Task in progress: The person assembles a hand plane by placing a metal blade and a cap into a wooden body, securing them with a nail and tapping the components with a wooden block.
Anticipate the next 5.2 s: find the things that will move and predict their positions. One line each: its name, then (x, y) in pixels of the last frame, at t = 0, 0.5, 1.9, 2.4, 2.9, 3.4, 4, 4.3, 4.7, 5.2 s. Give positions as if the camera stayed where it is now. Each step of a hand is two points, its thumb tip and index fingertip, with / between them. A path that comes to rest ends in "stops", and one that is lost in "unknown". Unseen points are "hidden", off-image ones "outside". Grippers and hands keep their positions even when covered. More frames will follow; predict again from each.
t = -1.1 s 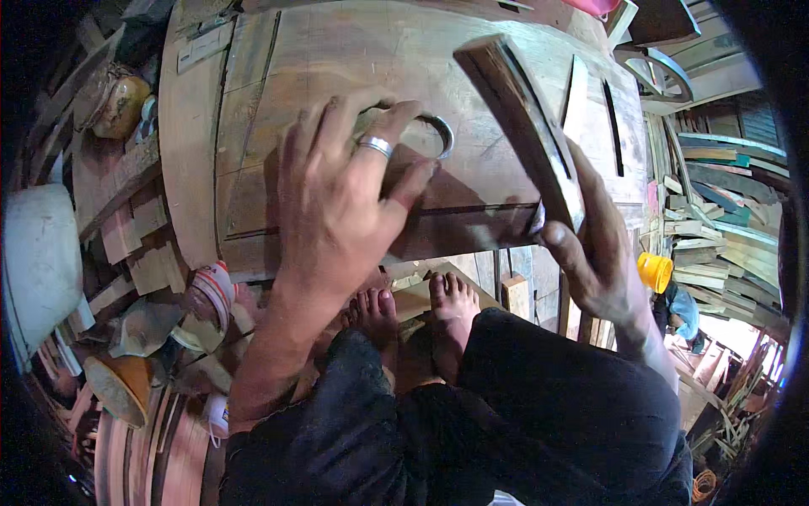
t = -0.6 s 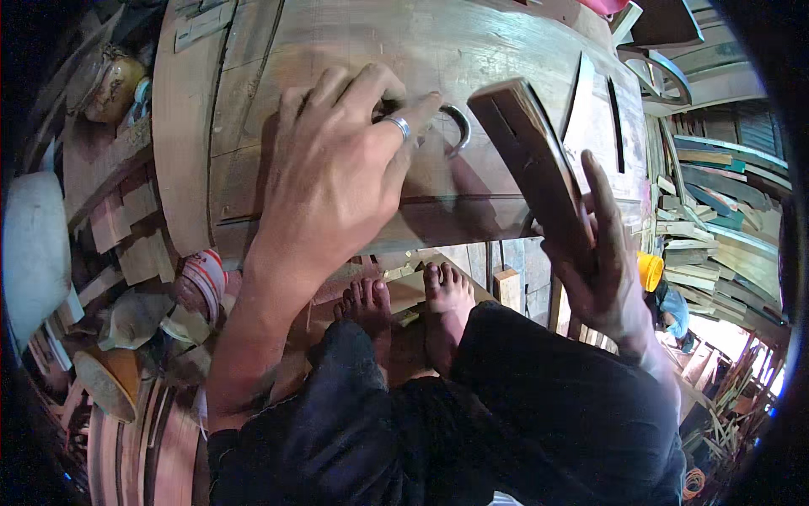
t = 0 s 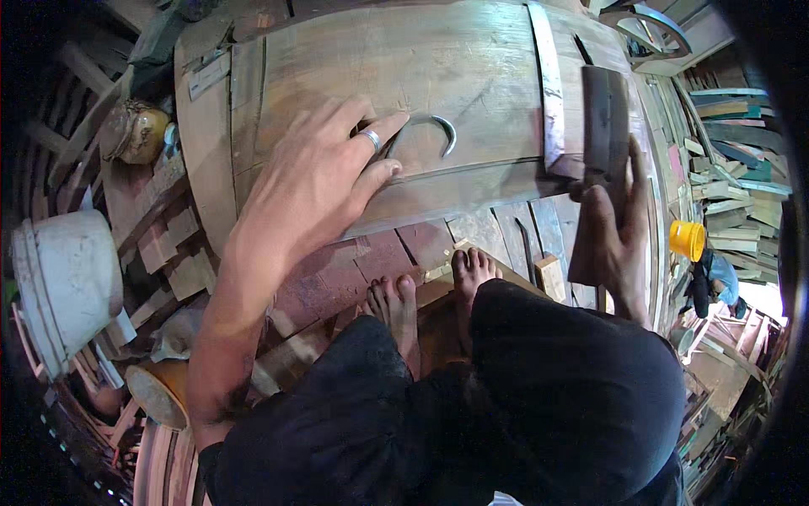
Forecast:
dark wooden block: (602, 164) (595, 159) (523, 173) (492, 143) (477, 119) (534, 167) (496, 128) (528, 143) (514, 153) (465, 131)
curved metal hook-shaped tool: (417, 120) (428, 121) (448, 124) (431, 138) (428, 158) (449, 115) (434, 120) (440, 119) (429, 126) (439, 120)
left hand: (395, 161)/(407, 112) (408, 136)/(423, 103) (455, 190)/(431, 133) (448, 192)/(432, 133) (440, 191)/(423, 133) (440, 189)/(418, 130) (451, 188)/(433, 124) (443, 191)/(427, 127) (412, 164)/(417, 134) (413, 154)/(419, 132)
right hand: (604, 191)/(632, 142) (588, 204)/(623, 132) (545, 233)/(529, 155) (537, 218)/(512, 133) (522, 208)/(495, 119) (535, 230)/(521, 148) (541, 208)/(522, 123) (562, 220)/(545, 125) (553, 225)/(530, 139) (534, 211)/(498, 129)

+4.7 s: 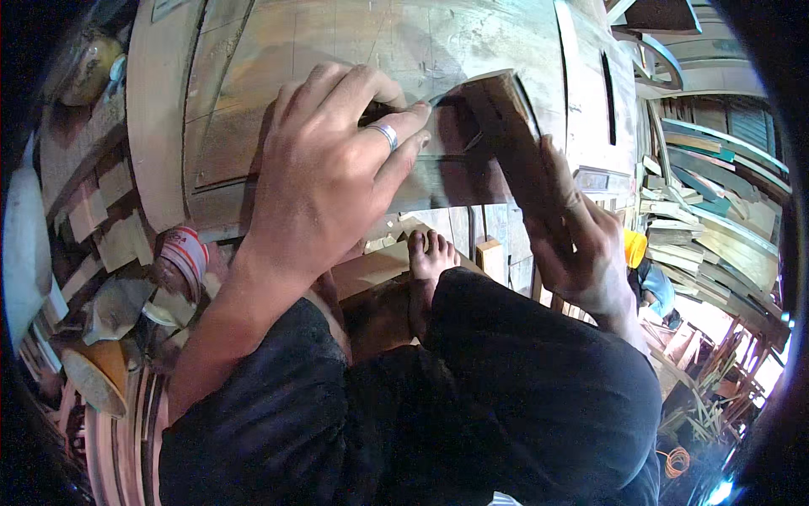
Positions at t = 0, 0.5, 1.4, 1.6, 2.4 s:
dark wooden block: (518, 149) (477, 115) (461, 110) (452, 112) (449, 108)
curved metal hook-shaped tool: (442, 101) (456, 97) (479, 92) (471, 90) hidden
left hand: (411, 138)/(428, 107) (413, 127)/(428, 104) (420, 149)/(410, 135) (416, 147)/(408, 138) (420, 154)/(407, 142)
right hand: (538, 228)/(546, 142) (525, 211)/(524, 127) (509, 190)/(491, 129) (510, 189)/(481, 117) (511, 170)/(488, 111)

